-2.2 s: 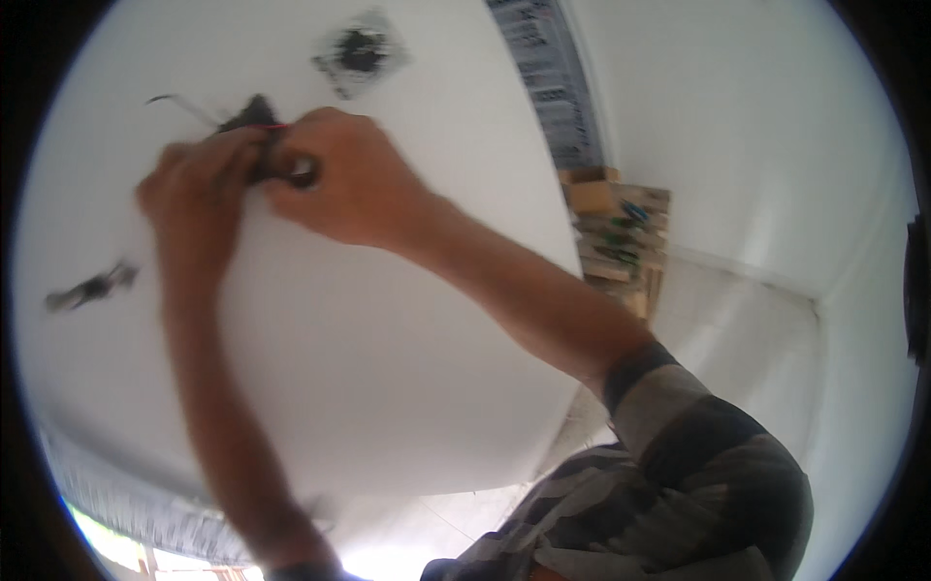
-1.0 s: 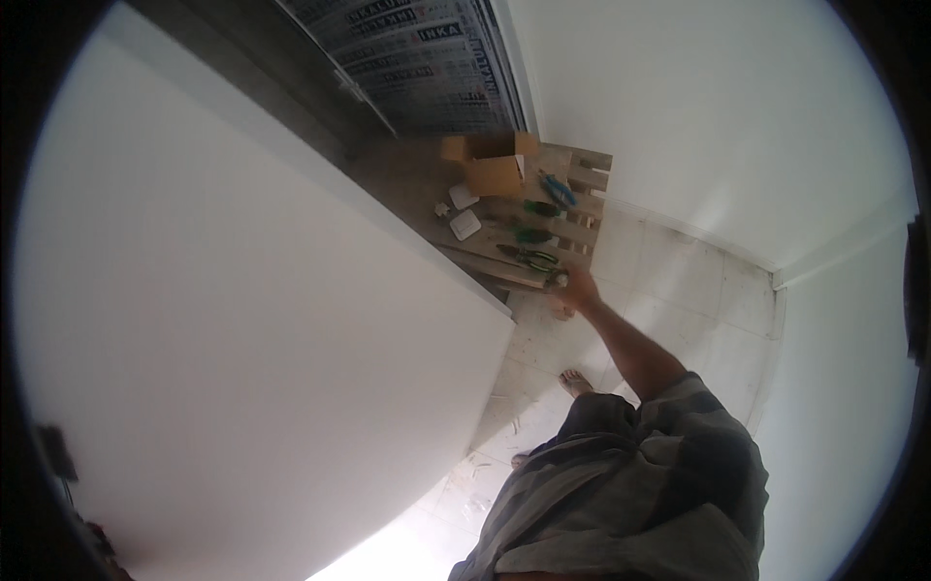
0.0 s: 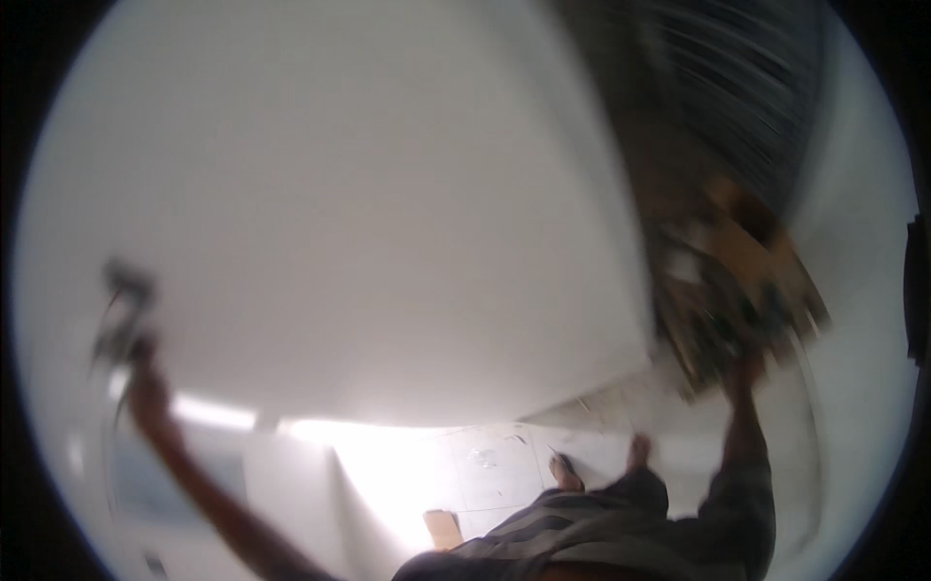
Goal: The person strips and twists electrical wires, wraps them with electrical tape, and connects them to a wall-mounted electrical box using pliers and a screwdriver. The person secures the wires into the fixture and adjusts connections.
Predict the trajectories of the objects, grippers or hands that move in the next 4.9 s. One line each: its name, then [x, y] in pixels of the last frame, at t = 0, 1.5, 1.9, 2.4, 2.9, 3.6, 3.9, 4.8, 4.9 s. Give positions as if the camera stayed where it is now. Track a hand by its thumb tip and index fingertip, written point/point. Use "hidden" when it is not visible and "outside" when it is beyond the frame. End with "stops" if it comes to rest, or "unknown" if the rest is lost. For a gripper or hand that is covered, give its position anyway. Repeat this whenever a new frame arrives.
long black wire: hidden [95, 335] [90, 315] [89, 294] [89, 292] [89, 290] [94, 292] [93, 277] [91, 281]
left hand: [161, 357]/[157, 340] [150, 299]/[127, 299] [148, 290]/[126, 301] [143, 277]/[132, 299] [146, 312]/[127, 319] [159, 310]/[148, 296] [160, 306]/[151, 294] [156, 293]/[154, 287] [157, 297]/[154, 290]
right hand: [724, 347]/[741, 335] [692, 392]/[702, 376] [679, 410]/[686, 395] [674, 418]/[677, 408] [666, 425]/[670, 419] [663, 428]/[671, 423] [660, 425]/[669, 420] [661, 412]/[669, 412] [659, 409]/[666, 410]

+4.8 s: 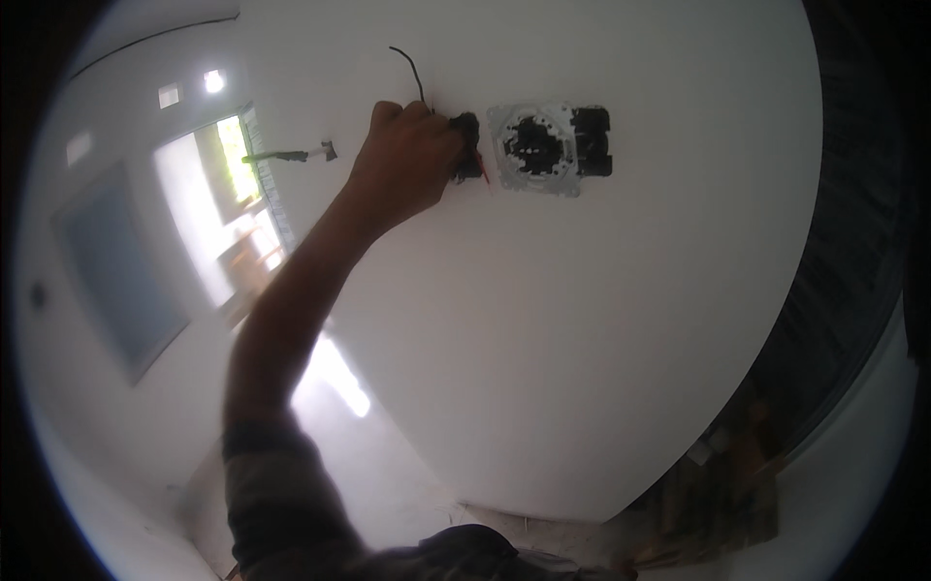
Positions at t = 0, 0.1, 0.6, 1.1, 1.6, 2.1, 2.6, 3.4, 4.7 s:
long black wire: [415, 71] [411, 69] [424, 63] [432, 72] [429, 71] [428, 75] [414, 74] [428, 84] [418, 78]
red wire: [484, 171] [484, 171] [484, 171] [484, 171] [484, 171] [484, 171] [484, 171] [473, 130] [488, 138]
left hand: [448, 156]/[453, 151] [447, 159]/[451, 153] [448, 157]/[438, 159] [443, 157]/[446, 156] [444, 154]/[438, 154] [448, 152]/[434, 163] [456, 143]/[437, 159] [475, 141]/[451, 165] [442, 157]/[444, 146]
right hand: [606, 557]/[611, 560] [606, 554]/[610, 558] [607, 551]/[610, 554] [604, 552]/[605, 556] [583, 517]/[582, 519] [577, 515]/[576, 516] [573, 521]/[571, 522] [575, 526]/[567, 528] [572, 542]/[574, 543]

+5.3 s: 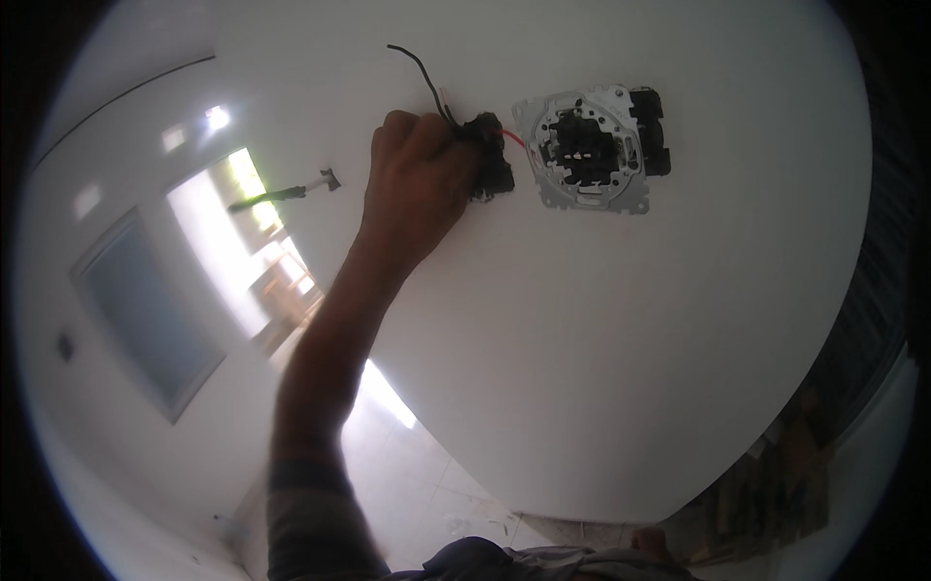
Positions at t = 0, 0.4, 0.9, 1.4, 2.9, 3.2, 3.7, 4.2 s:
long black wire: [425, 73] [414, 80] [416, 79] [418, 90] [413, 91] [414, 89] [399, 86] [375, 106]
left hand: [472, 161]/[480, 150] [466, 158]/[462, 153] [467, 153]/[460, 138] [470, 152]/[458, 138] [433, 148]/[426, 139] [464, 138]/[433, 109] [446, 123]/[418, 107] [447, 359]/[454, 329]
right hand: [630, 537]/[631, 539] [623, 536]/[623, 539] [624, 560]/[625, 562] [628, 533]/[626, 536] outside outside outside outside

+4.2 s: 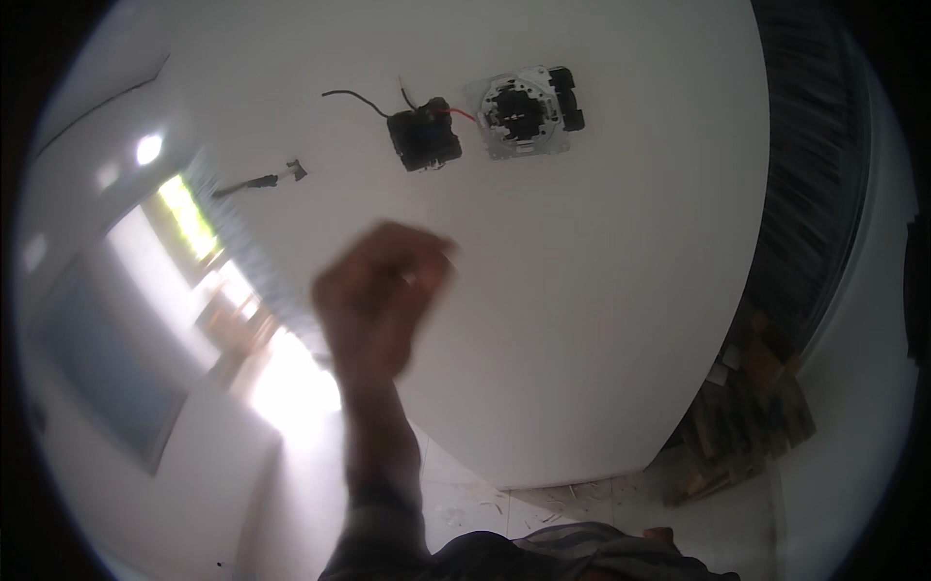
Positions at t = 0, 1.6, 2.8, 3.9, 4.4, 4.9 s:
red wire: [460, 113] [460, 113] [417, 120] hidden hidden hidden
left hand: [439, 267]/[437, 252] [422, 103]/[404, 101] [424, 125]/[415, 113] [495, 363]/[494, 358] [512, 548]/[506, 549] [504, 553]/[497, 555]
right hand: [635, 547]/[645, 541] [645, 555]/[652, 554] [633, 550]/[643, 545] [646, 544]/[650, 541] [707, 490]/[705, 494] [702, 456]/[721, 450]

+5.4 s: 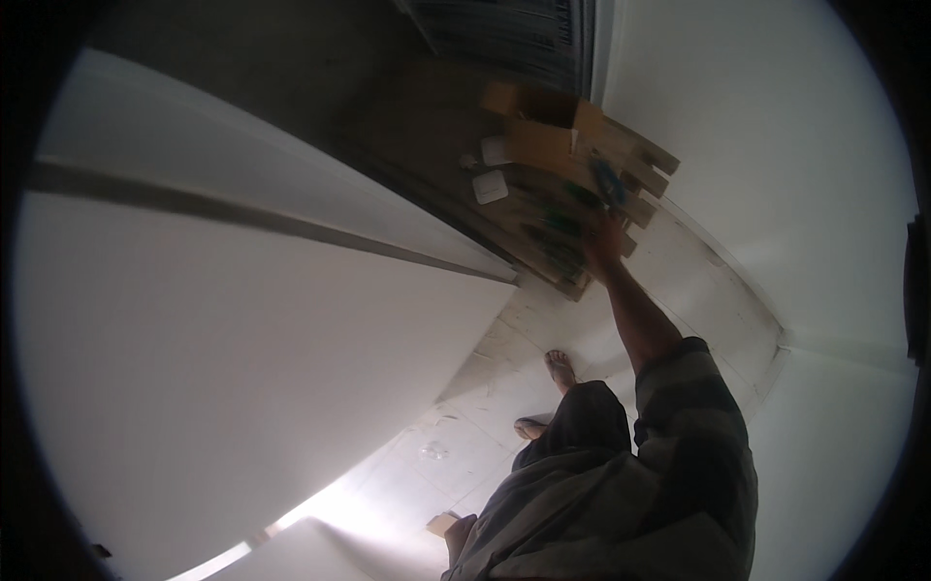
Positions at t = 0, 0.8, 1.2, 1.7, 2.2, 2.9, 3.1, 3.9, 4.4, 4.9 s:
blue-handled cutting pliers: [607, 180] hidden hidden [701, 188] [589, 405] [392, 457] [388, 474] [374, 498] [163, 573] [139, 575]
left hand: [479, 520]/[477, 529] [477, 524]/[476, 526] [405, 504]/[402, 502] outside/[154, 579] unknown
right hand: [578, 221]/[596, 205] [594, 175]/[604, 168] [621, 178]/[628, 174] [671, 231]/[679, 205] [561, 448]/[573, 388] [413, 502]/[384, 476] [406, 503]/[380, 491] [382, 521]/[379, 512] outside unknown

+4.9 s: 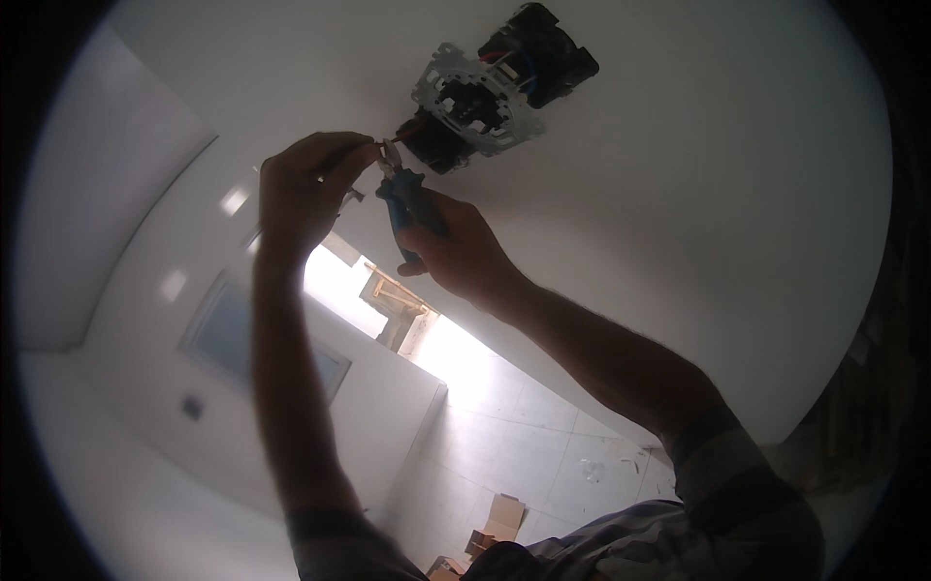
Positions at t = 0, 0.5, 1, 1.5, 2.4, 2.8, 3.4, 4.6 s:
blue-handled cutting pliers: [404, 199] [396, 188] [400, 190] [396, 194] [646, 415] [729, 463] hidden [749, 432]
red wire: [388, 141] [389, 140] [391, 142] [391, 145] hidden hidden hidden [426, 91]
left hand: [366, 150]/[361, 141] [367, 149]/[366, 144] [366, 151]/[364, 151] [365, 152]/[362, 156] [629, 429]/[624, 449] [705, 476]/[695, 498] [615, 498]/[614, 496] [414, 129]/[400, 119]
right hand: [402, 235]/[392, 222] [378, 224]/[382, 230] [385, 228]/[391, 229] [378, 239]/[392, 238] [633, 434]/[635, 427] [707, 482]/[711, 480] unknown

